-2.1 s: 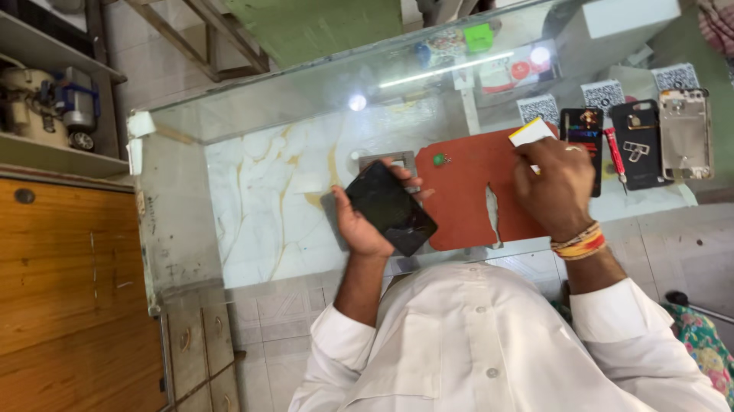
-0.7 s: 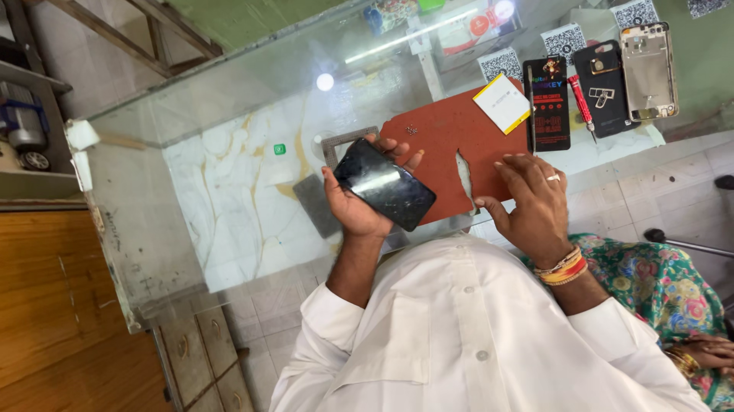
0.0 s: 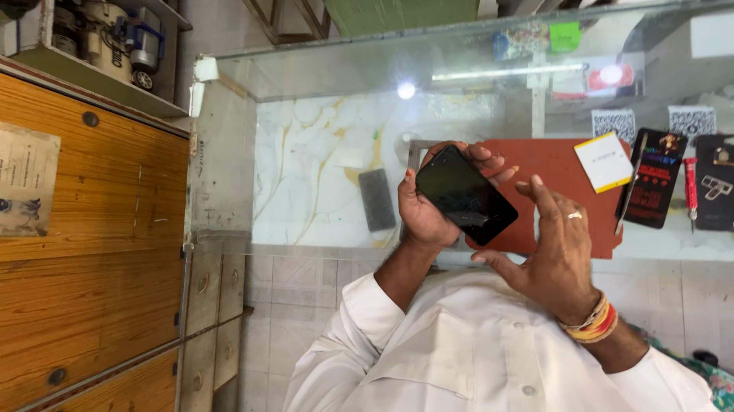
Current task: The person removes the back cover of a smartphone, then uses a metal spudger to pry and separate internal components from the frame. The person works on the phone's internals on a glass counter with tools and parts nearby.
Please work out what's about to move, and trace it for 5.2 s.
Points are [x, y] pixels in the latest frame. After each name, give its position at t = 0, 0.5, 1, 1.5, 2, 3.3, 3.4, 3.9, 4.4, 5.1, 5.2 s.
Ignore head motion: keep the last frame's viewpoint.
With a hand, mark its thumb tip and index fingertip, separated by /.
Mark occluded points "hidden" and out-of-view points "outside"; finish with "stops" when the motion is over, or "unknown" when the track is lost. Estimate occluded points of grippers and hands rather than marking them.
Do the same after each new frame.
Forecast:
black smartphone mid-frame: [467, 195] [475, 190] [473, 196] [482, 194] [486, 196] [509, 177] [513, 184] [510, 203] [524, 202] [525, 196] [525, 195]
phone display panel: [467, 195] [475, 190] [473, 196] [482, 194] [486, 196] hidden hidden hidden hidden hidden hidden
left hand: [404, 171]/[460, 152] [419, 166]/[479, 143] [418, 171]/[484, 155] [432, 173]/[491, 148] [442, 176]/[497, 157] [473, 154]/[481, 147] [482, 162]/[499, 152] [500, 220]/[543, 166] [522, 221]/[539, 158] [527, 207]/[536, 150] [527, 207]/[536, 150]
right hand: [474, 258]/[537, 177] [471, 245]/[527, 178] [475, 245]/[534, 186] [479, 245]/[540, 184] [478, 248]/[540, 184] [540, 213]/[530, 209] [545, 215]/[529, 209] [541, 223]/[534, 212] [507, 245]/[542, 206] [521, 230]/[533, 201] [522, 228]/[532, 201]

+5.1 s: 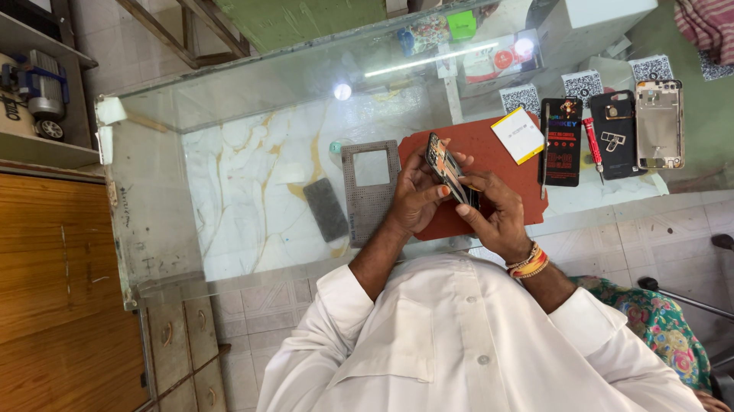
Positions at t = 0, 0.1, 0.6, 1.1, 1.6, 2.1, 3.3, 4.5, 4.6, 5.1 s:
black smartphone mid-frame: [450, 174] [450, 173] [447, 167] [455, 165] [468, 169] [490, 168] [497, 182] [460, 200] stops
phone display panel: hidden hidden [436, 171] [449, 172] [462, 175] [463, 180] [454, 191] [421, 213] stops
left hand: [453, 184]/[449, 131] [453, 184]/[449, 131] [451, 178]/[447, 130] [457, 174]/[455, 132] [457, 167]/[464, 138] [465, 187]/[438, 146] [446, 182]/[440, 167] [426, 196]/[427, 191] stops
right hand: [454, 206]/[458, 177] [454, 204]/[457, 177] [455, 196]/[454, 174] [463, 188]/[458, 170] [493, 178]/[504, 144] [512, 183]/[519, 154] [540, 193]/[509, 177] [465, 216]/[472, 217] stops

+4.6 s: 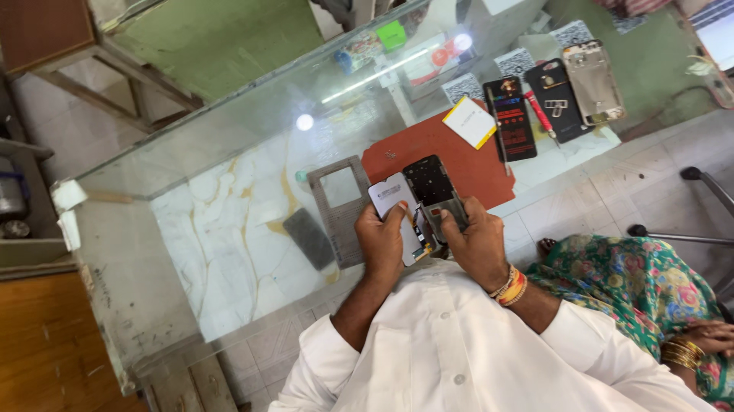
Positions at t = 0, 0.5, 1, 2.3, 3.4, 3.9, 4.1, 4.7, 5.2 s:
black smartphone mid-frame: [437, 198] [436, 194] [435, 192] [438, 166] [449, 165] stops
phone display panel: [400, 219] [396, 217] [394, 214] [318, 209] [341, 202] stops
left hand: [401, 201]/[401, 197] [399, 201]/[398, 197] [392, 196]/[393, 191] [323, 200]/[287, 178] [531, 195]/[534, 187] [681, 188]/[649, 175] [727, 189]/[676, 172] outside/[689, 132] outside/[718, 136]
right hand: [443, 211]/[452, 211] [443, 210]/[453, 210] [440, 204]/[450, 207] [437, 191]/[459, 160] [609, 190]/[622, 200] outside outside outside outside

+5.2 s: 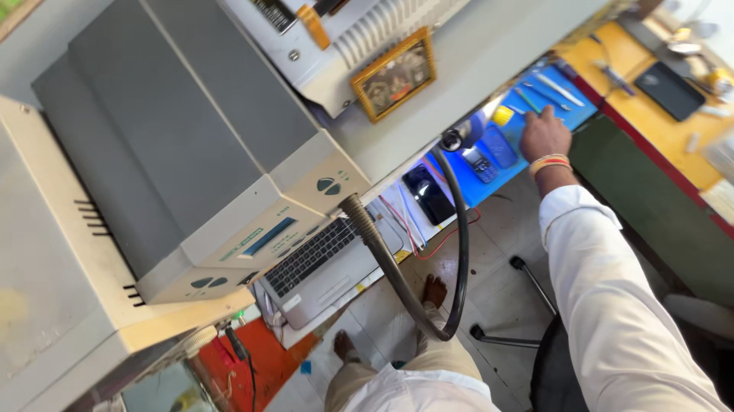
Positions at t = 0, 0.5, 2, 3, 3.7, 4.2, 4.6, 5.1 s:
metal tweezers: [526, 100] [506, 140] hidden outside outside outside outside outside
left hand: [342, 379]/[338, 391] outside outside outside outside outside outside outside
right hand: [522, 109]/[520, 103] [504, 136]/[510, 136] outside outside outside outside outside outside

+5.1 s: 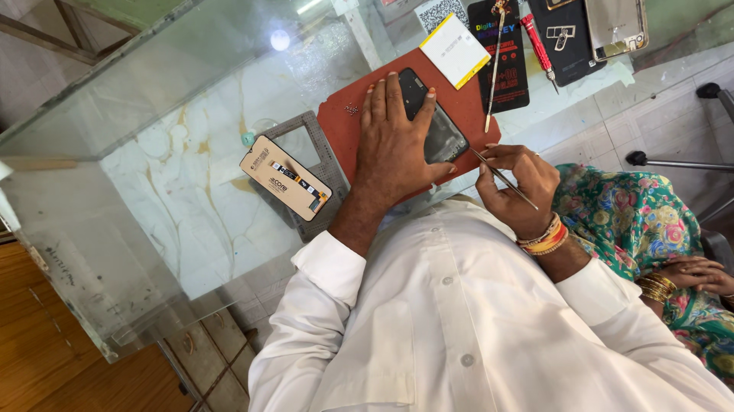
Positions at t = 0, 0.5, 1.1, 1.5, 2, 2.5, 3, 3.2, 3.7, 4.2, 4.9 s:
metal tweezers: [503, 179] [497, 180] [497, 179] [493, 172] [491, 170] [461, 125] [461, 119] [461, 117] [460, 95] [471, 93] [447, 89]
left hand: [451, 167]/[431, 88] [447, 172]/[432, 90] [447, 172]/[433, 90] [449, 171]/[432, 93] [450, 172]/[429, 103] [447, 170]/[429, 103] [447, 169]/[429, 100] [446, 171]/[428, 101] [445, 176]/[427, 99] [402, 111]/[396, 84] [384, 110]/[374, 98]
right hand: [481, 161]/[492, 161] [480, 159]/[484, 160] [477, 156]/[479, 155] [473, 151]/[473, 150] [469, 148]/[467, 145] [442, 112]/[438, 106] [438, 104]/[438, 101] [436, 102]/[435, 99] [429, 87]/[430, 78] [432, 90]/[435, 84] [416, 83]/[420, 74]

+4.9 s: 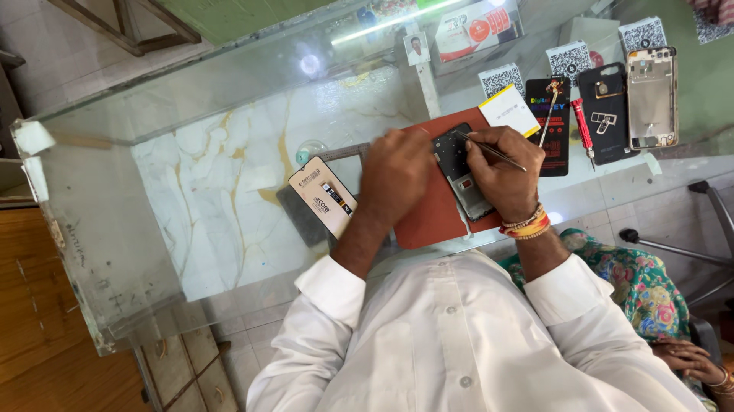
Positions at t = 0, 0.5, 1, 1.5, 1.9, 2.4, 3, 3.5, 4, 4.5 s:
metal tweezers: [497, 152] [488, 151] [490, 151] [489, 152] [486, 154] [490, 153] [490, 153] [489, 158] [496, 172] [500, 179]
left hand: [434, 159]/[426, 147] [458, 184]/[451, 151] [457, 180]/[450, 151] [454, 175]/[448, 151] [453, 170]/[448, 152] [453, 168]/[446, 159] [451, 173]/[445, 164] [455, 169]/[448, 160] stops
right hand: [469, 141]/[475, 134] [466, 140]/[470, 134] [467, 139]/[471, 133] [467, 138]/[471, 133] [467, 141]/[470, 134] [471, 137]/[475, 134] [472, 140]/[475, 135] [474, 137]/[478, 135] [480, 151]/[486, 150] [482, 156]/[487, 155]

